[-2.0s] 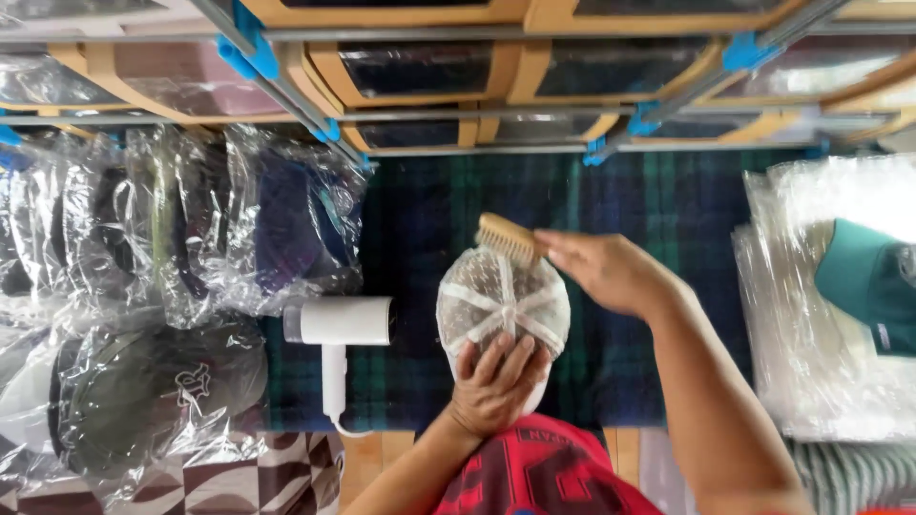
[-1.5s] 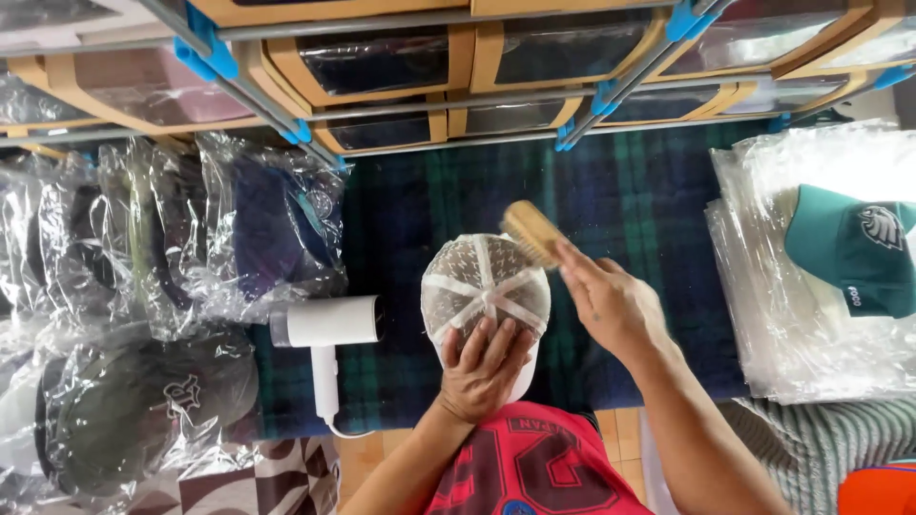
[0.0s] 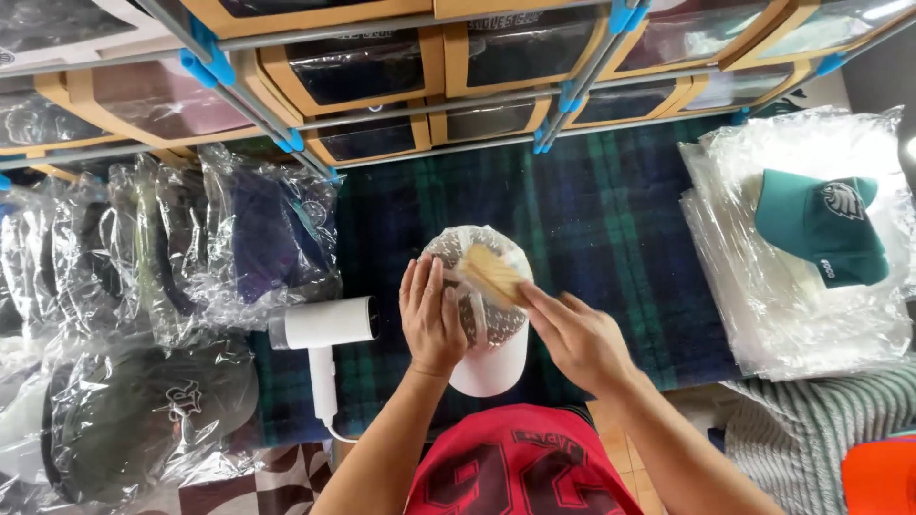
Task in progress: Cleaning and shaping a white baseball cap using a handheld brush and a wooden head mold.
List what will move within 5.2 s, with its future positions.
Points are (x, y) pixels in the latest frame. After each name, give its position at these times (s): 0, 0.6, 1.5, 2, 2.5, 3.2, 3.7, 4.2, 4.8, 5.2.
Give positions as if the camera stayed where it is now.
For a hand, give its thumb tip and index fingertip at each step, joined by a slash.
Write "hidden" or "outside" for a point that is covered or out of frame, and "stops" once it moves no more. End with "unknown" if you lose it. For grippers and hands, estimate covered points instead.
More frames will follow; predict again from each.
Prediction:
wooden handheld brush: (499, 279) (534, 258) (546, 288) (529, 265) (493, 247) (492, 197) (514, 218) (561, 287) (558, 281) (571, 309)
white mesh baseball cap: (482, 306) (480, 304) (484, 300) (477, 298) (475, 302) (478, 298) (479, 295) (483, 291) stops
left hand: (447, 289)/(438, 260) (445, 290)/(436, 259) (446, 282)/(437, 252) (443, 282)/(434, 251) (444, 283)/(434, 254) (453, 282)/(441, 252) (453, 283)/(442, 251) (452, 277)/(443, 249) (450, 271)/(441, 240) (451, 273)/(439, 241)
right hand: (533, 315)/(522, 284) (555, 266)/(544, 254) (555, 317)/(550, 304) (544, 311)/(546, 283) (526, 279)/(522, 252) (526, 214)/(519, 206) (542, 243)/(544, 233) (570, 316)/(564, 310) (567, 320)/(571, 312) (584, 340)/(592, 327)

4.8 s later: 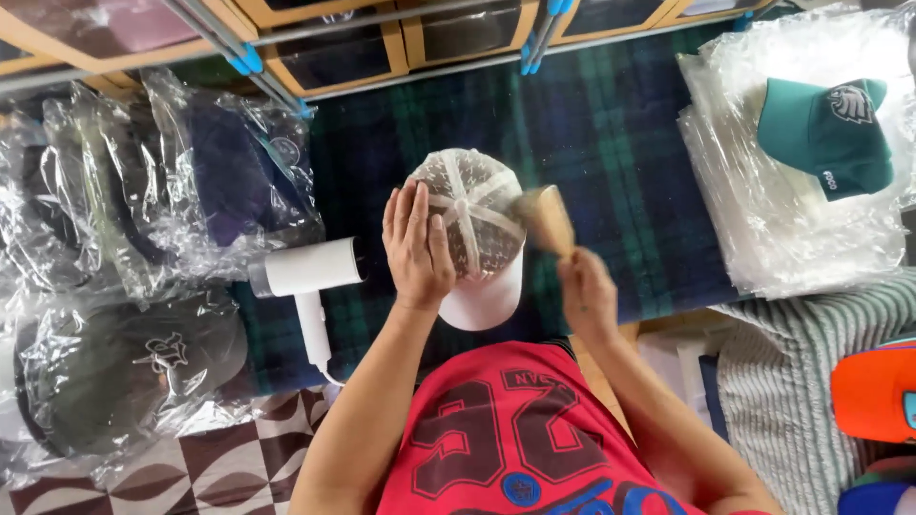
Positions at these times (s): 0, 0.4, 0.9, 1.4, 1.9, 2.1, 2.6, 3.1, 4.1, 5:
wooden handheld brush: (552, 226) (567, 256) (514, 308) (537, 288) (544, 296) (562, 258) (526, 306) (544, 227) (519, 141) (473, 145)
left hand: (436, 219)/(423, 185) (436, 221)/(421, 186) (436, 218)/(422, 183) (436, 216)/(422, 182) (442, 220)/(429, 186) (441, 225)/(426, 188) (442, 226)/(431, 190) (446, 233)/(433, 197) (451, 258)/(449, 224) (447, 161)/(454, 155)
right hand: (563, 267)/(567, 259) (580, 287)/(589, 273) (541, 320)/(543, 308) (550, 299)/(557, 283) (556, 306)/(567, 299) (577, 277)/(585, 266) (533, 319)/(548, 308) (547, 262)/(541, 268) (519, 201)/(528, 219) (454, 263)/(452, 254)

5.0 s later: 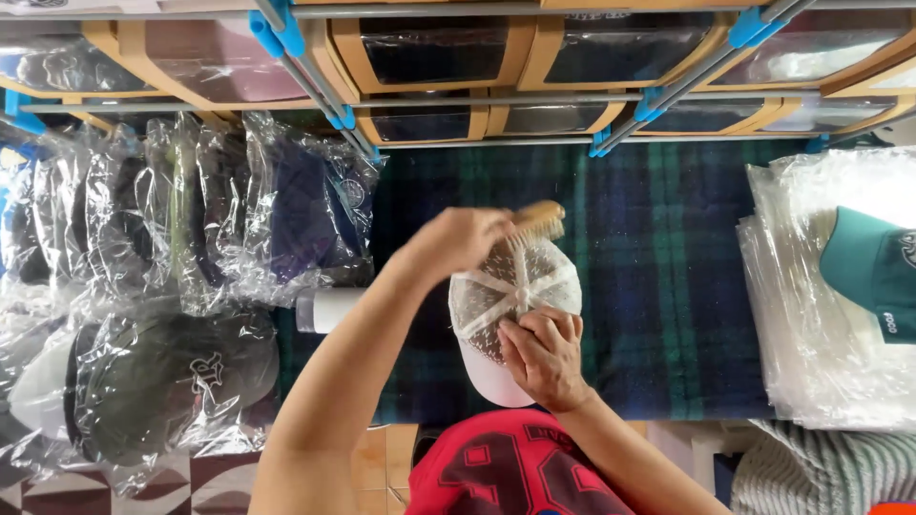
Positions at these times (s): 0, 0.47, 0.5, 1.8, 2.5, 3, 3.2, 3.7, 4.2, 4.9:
wooden handheld brush: (532, 222) (521, 247) (507, 243) (442, 320) (486, 265) (533, 234) (462, 233) (462, 291) (501, 308) (508, 383)
white mesh baseball cap: (511, 309) (519, 315) (520, 317) (508, 316) (506, 329) (510, 315) (509, 309) (511, 312) (505, 310) (502, 303)
left hand: (506, 233)/(512, 226) (495, 271)/(493, 247) (483, 272)/(481, 252) (443, 354)/(433, 329) (462, 305)/(474, 270) (502, 244)/(511, 233) (442, 230)/(443, 225) (450, 341)/(446, 303) (486, 353)/(490, 321) (483, 390)/(483, 384)
right hand: (499, 331)/(499, 322) (546, 305)/(552, 299) (553, 302)/(560, 296) (532, 274)/(541, 243) (553, 280)/(548, 261) (564, 269)/(561, 253) (562, 266)/(561, 252) (563, 268)/(557, 253) (555, 262)/(551, 246) (552, 256)/(547, 242)

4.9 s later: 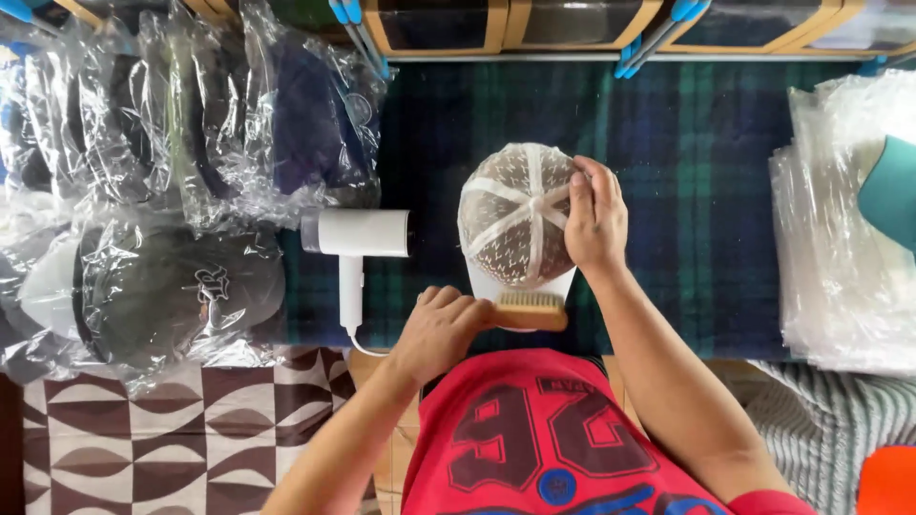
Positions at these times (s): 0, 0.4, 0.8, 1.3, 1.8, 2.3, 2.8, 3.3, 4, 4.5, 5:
wooden handheld brush: (522, 312) (426, 242) (448, 258) (442, 246) (435, 224) (445, 190) (430, 258) (560, 123) (616, 157) (666, 200) (652, 234)
left hand: (495, 318)/(496, 312) (400, 241)/(384, 238) (431, 276)/(423, 260) (460, 284)/(447, 288) (450, 263)/(453, 255) (435, 230)/(422, 234) (434, 299)/(444, 306) (531, 279)/(497, 239) (527, 301)/(506, 252) (527, 294)/(505, 243) (519, 292)/(499, 243)
right hand: (580, 177)/(574, 161) (581, 175)/(576, 160) (581, 175)/(577, 159) (580, 176)/(575, 161) (582, 181)/(578, 164) (578, 183)/(575, 167) (558, 244)/(572, 225) (564, 262)/(579, 193) (614, 196)/(605, 225) (638, 259)/(644, 234) (632, 275)/(643, 267)

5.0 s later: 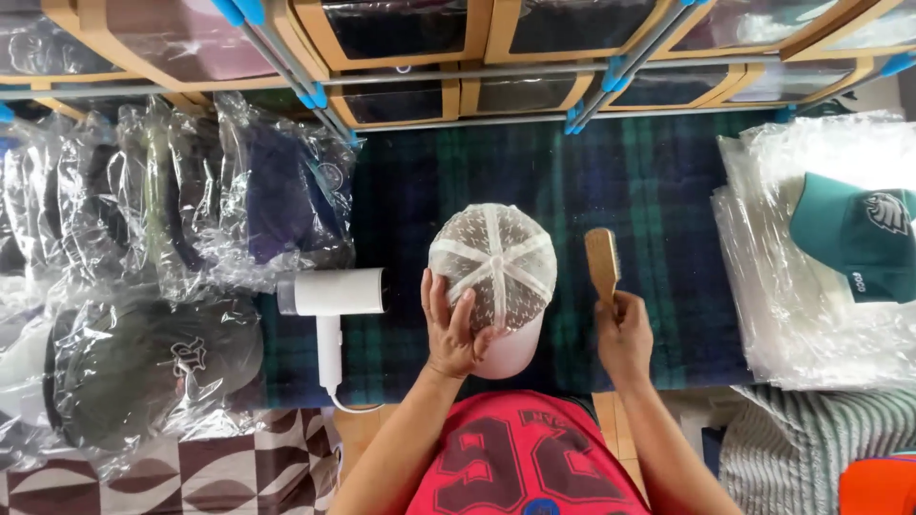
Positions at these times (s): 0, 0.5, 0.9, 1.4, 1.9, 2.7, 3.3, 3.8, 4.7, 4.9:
wooden handheld brush: (603, 269) (581, 280) (594, 278) (594, 278) (594, 278) (594, 278) (594, 278) (594, 278) (475, 273) (454, 274)
white mesh baseball cap: (494, 283) (489, 286) (497, 294) (502, 187) (500, 175) (513, 193) (492, 318) (492, 299) (498, 294) (505, 301)
left hand: (493, 331)/(469, 287) (426, 295)/(405, 273) (445, 289)/(442, 264) (442, 178)/(442, 165) (435, 159)/(437, 166) (463, 166)/(449, 176) (436, 294)/(447, 301) (439, 319)/(431, 312) (452, 319)/(433, 295) (464, 335)/(447, 305)
right hand: (602, 305)/(612, 297) (569, 285)/(571, 261) (562, 280)/(557, 259) (564, 166)/(559, 157) (560, 137)/(559, 152) (565, 151)/(573, 155) (555, 287)/(547, 290) (532, 252)/(537, 244) (524, 300)/(516, 279) (491, 290)/(494, 274)

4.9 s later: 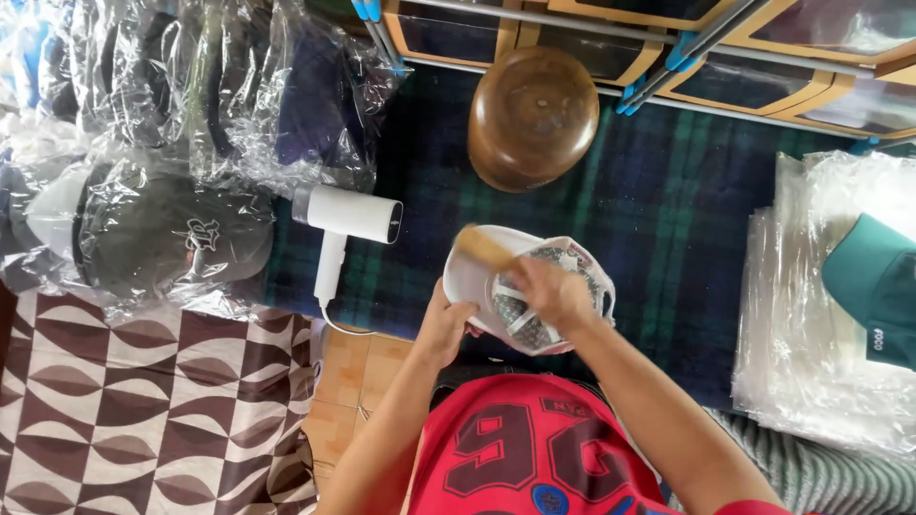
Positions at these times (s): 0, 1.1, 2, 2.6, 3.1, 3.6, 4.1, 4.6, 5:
wooden handheld brush: (490, 252) (541, 238) (488, 271) (536, 243) (516, 262) (491, 284) (527, 252) (500, 276) (561, 236)
white mesh baseball cap: (524, 288) (522, 284) (532, 290) (526, 283) (535, 280) (541, 279) (531, 280) (539, 281) (530, 288)
right hand: (514, 274)/(521, 259) (538, 264)/(556, 271) (502, 293)/(525, 297) (543, 274)/(561, 274) (538, 278)/(537, 287) (502, 296)/(527, 303) (532, 273)/(555, 282) (514, 288)/(535, 295) (555, 260)/(570, 278)

